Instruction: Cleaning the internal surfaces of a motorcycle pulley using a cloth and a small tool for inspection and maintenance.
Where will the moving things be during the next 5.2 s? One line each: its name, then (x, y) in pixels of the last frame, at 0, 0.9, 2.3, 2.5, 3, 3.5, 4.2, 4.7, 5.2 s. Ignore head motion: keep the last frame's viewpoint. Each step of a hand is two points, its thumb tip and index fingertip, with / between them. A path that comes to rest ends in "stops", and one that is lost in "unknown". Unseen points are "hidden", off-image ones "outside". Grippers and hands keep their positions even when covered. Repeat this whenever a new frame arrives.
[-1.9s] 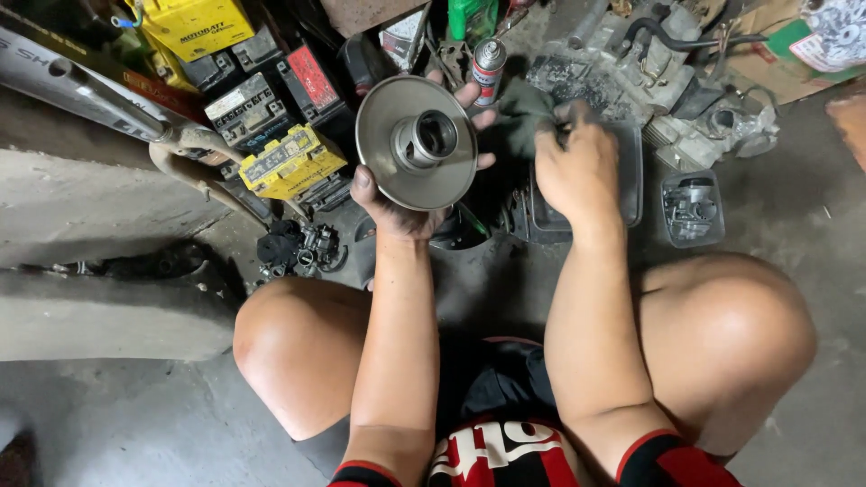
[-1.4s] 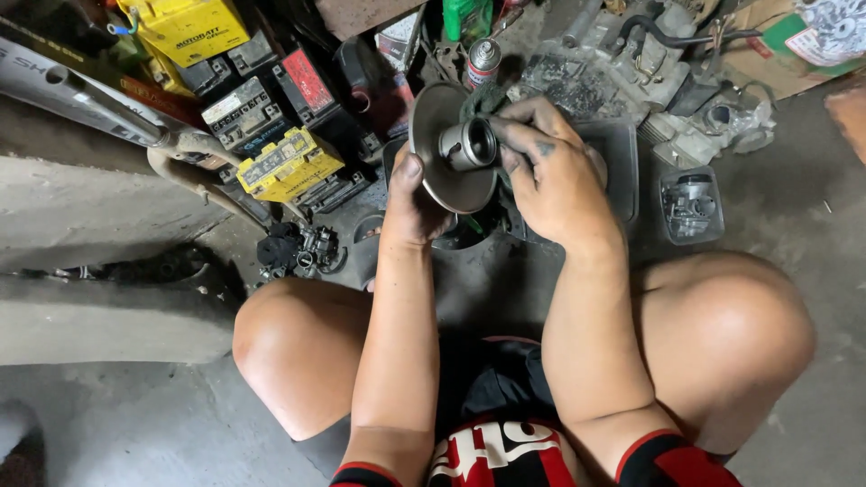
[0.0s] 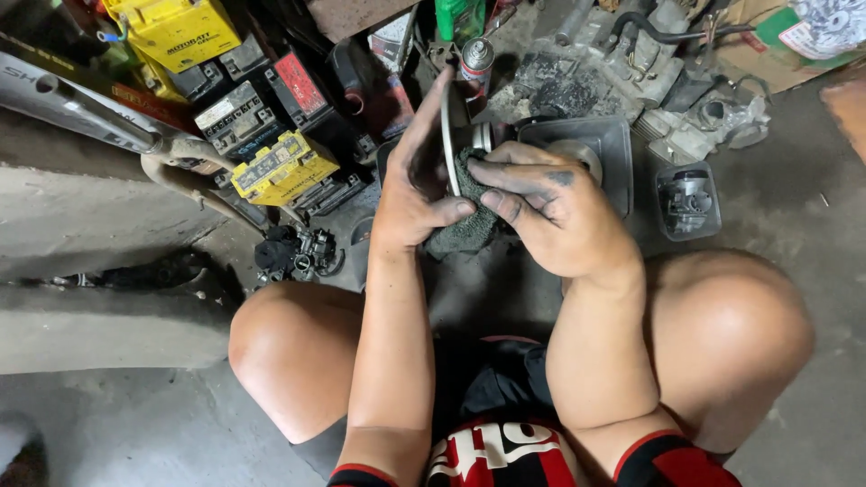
metal pulley half with hub: (456, 139) (463, 140) (451, 158) (467, 163) (475, 154) (432, 140) (446, 176) (454, 172) (433, 146)
dark green cloth: (468, 210) (493, 160) (473, 194) (483, 207) (494, 167) (467, 186) (484, 133) (492, 131) (462, 227)
left hand: (482, 212)/(452, 86) (486, 194)/(445, 85) (466, 223)/(462, 103) (476, 237)/(473, 107) (494, 225)/(471, 97) (457, 202)/(403, 72) (409, 224)/(461, 108) (435, 223)/(457, 94) (438, 213)/(423, 74)
right hand: (491, 201)/(466, 173) (496, 174)/(494, 141) (473, 178)/(471, 148) (491, 164)/(487, 134) (498, 168)/(485, 147) (491, 216)/(476, 194) (504, 171)/(483, 141) (521, 177)/(498, 151) (474, 226)/(452, 209)

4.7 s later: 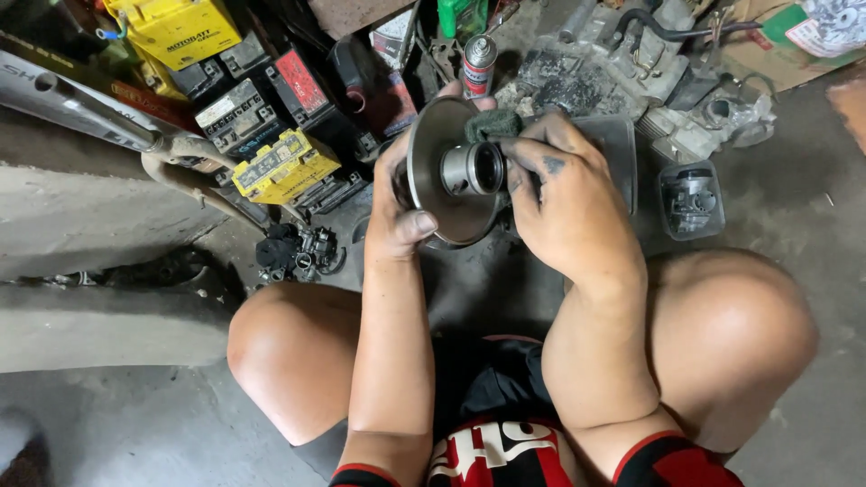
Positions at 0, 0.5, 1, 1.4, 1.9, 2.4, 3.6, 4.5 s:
metal pulley half with hub: (455, 170) (433, 145) (473, 162) (472, 182) (461, 161) (449, 169) (450, 199) (427, 147)
dark green cloth: (492, 129) (463, 226) (500, 202) (497, 209) (518, 182) (512, 153) (494, 189) (480, 162)
left hand: (436, 222)/(457, 92) (439, 212)/(422, 71) (480, 246)/(477, 107) (466, 256)/(487, 131) (474, 226)/(472, 104) (402, 194)/(445, 130) (410, 186)/(471, 163) (387, 166)/(410, 97)
right hand: (521, 175)/(499, 149) (474, 225)/(453, 207) (500, 180)/(493, 161) (520, 155)/(513, 136) (560, 152)/(548, 146) (523, 154)/(519, 131) (508, 181)/(481, 168) (479, 224)/(459, 208)

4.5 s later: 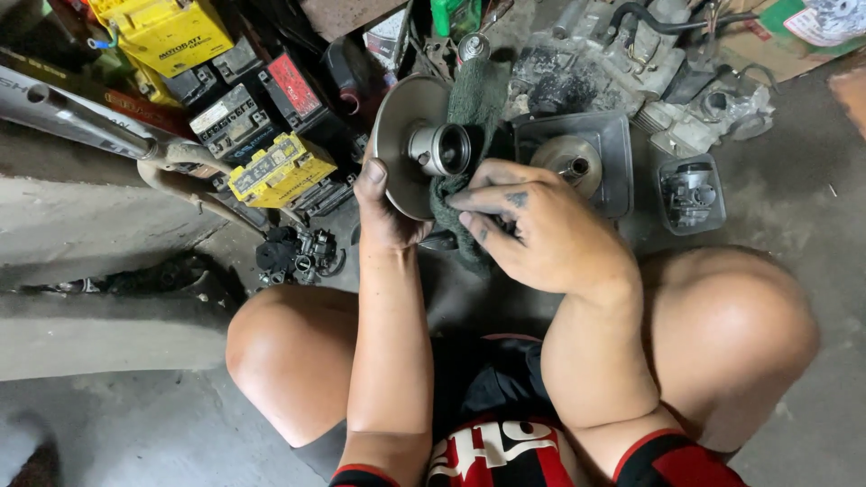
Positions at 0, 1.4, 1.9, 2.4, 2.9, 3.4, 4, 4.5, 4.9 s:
metal pulley half with hub: (421, 147) (415, 156) (445, 151) (408, 151) (415, 173) (442, 168) (446, 175) (454, 195) (448, 181)
dark green cloth: (474, 162) (461, 204) (449, 242) (455, 178) (476, 205) (491, 136) (484, 132) (478, 151) (491, 133)
left hand: (380, 167)/(403, 97) (388, 202)/(391, 75) (456, 225)/(435, 95) (412, 213)/(371, 76) (365, 206)/(414, 83) (425, 215)/(432, 85) (420, 223)/(440, 101) (441, 195)/(473, 143) (418, 210)/(456, 119)
right hand: (474, 225)/(453, 209) (468, 218)/(445, 201) (463, 209)/(448, 190) (473, 232)/(440, 211) (502, 200)/(467, 181) (507, 182)/(493, 163) (501, 172)/(483, 136) (498, 200)/(470, 175) (511, 174)/(490, 154)

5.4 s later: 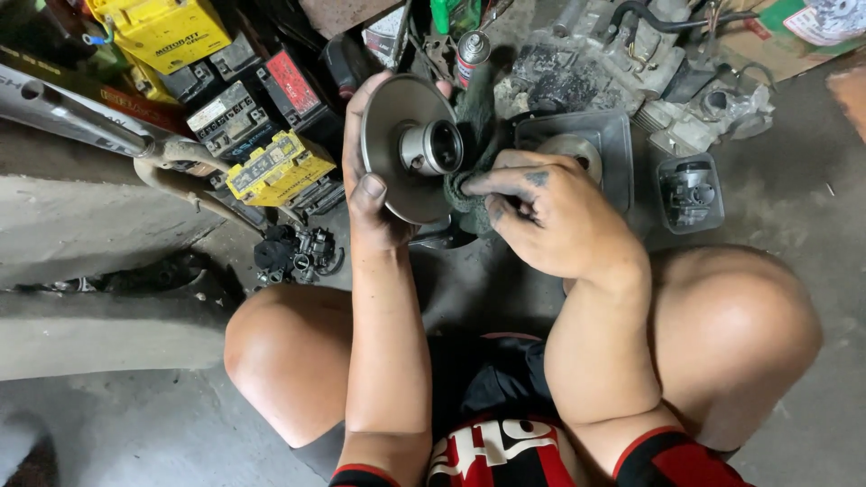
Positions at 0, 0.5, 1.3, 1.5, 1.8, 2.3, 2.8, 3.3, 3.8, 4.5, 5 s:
metal pulley half with hub: (413, 149) (394, 154) (407, 155) (416, 167) (419, 164) (409, 158) (411, 156) (417, 155) (419, 158) (423, 157) (409, 158)
dark green cloth: (474, 169) (487, 174) (470, 207) (476, 131) (475, 206) (472, 210) (456, 232) (457, 230) (506, 165) (483, 202) (483, 197)
left hand: (381, 179)/(387, 76) (370, 191)/(374, 67) (384, 214)/(366, 71) (387, 221)/(377, 71) (398, 219)/(381, 73) (392, 218)/(362, 69) (413, 226)/(361, 75) (426, 227)/(362, 79) (426, 230)/(364, 81) (437, 230)/(366, 87) (403, 229)/(358, 101)
right hand: (494, 211)/(470, 191) (531, 171)/(516, 152) (489, 189)/(477, 170) (497, 165)/(481, 140) (495, 193)/(486, 174) (483, 199)/(472, 178) (482, 236)/(456, 217) (478, 227)/(457, 209) (494, 184)/(520, 149) (486, 230)/(475, 196) (480, 203)/(476, 183)

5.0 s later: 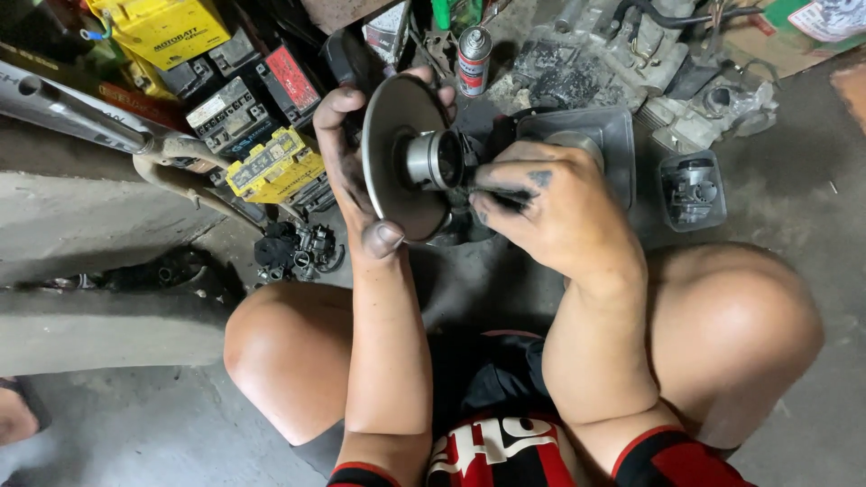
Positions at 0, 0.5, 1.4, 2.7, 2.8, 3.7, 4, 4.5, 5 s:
metal pulley half with hub: (410, 158) (433, 168) (433, 166) (443, 170) (451, 175) (474, 210) (477, 208) (461, 188) (411, 140)
dark green cloth: (484, 198) (517, 168) (520, 181) (543, 141) (534, 144) (515, 165) (507, 168) (527, 163) (525, 162)
left hand: (404, 231)/(358, 100) (418, 237)/(393, 105) (417, 225)/(397, 109) (381, 158)/(436, 103) (396, 147)/(456, 109) (464, 156)/(500, 140) (468, 150)/(501, 169) (423, 162)/(463, 155) (358, 141)/(397, 64)
right hand: (482, 203)/(478, 183) (494, 178)/(486, 145) (501, 185)/(499, 155) (539, 142)/(544, 108) (531, 147)/(532, 113) (492, 170)/(506, 146) (489, 181)/(501, 148) (515, 150)/(535, 137) (541, 133)/(564, 127)

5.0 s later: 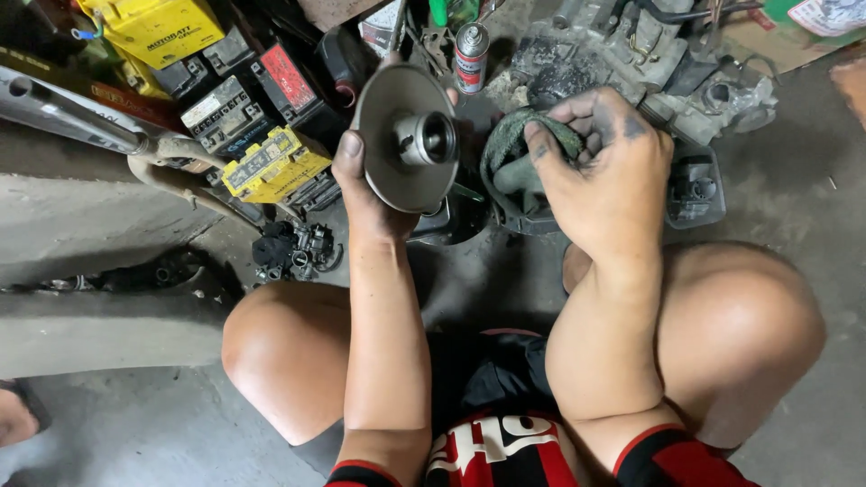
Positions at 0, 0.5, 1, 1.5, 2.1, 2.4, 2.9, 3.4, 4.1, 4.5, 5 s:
metal pulley half with hub: (407, 138) (401, 135) (393, 145) (390, 150) (395, 150) (398, 154) (415, 164) (404, 161) (442, 164) (425, 152) (449, 169)
dark green cloth: (522, 160) (511, 138) (505, 138) (490, 138) hidden hidden hidden hidden hidden hidden hidden
left hand: (354, 139)/(393, 63) (351, 146)/(355, 56) (326, 160)/(360, 54) (325, 169)/(360, 53) (340, 181)/(359, 53) (350, 193)/(351, 50) (380, 208)/(363, 55) (342, 185)/(373, 57) (412, 185)/(411, 76) (388, 166)/(396, 64) (421, 128)/(405, 79)
right hand: (538, 131)/(560, 124) (529, 120)/(552, 115) (508, 159)/(507, 148) (499, 150)/(507, 152) (452, 229)/(455, 152) (474, 160)/(491, 184) (464, 183)/(465, 197) (497, 133)/(484, 111) (509, 140)/(493, 103) (511, 125)/(523, 47) (468, 199)/(459, 141)

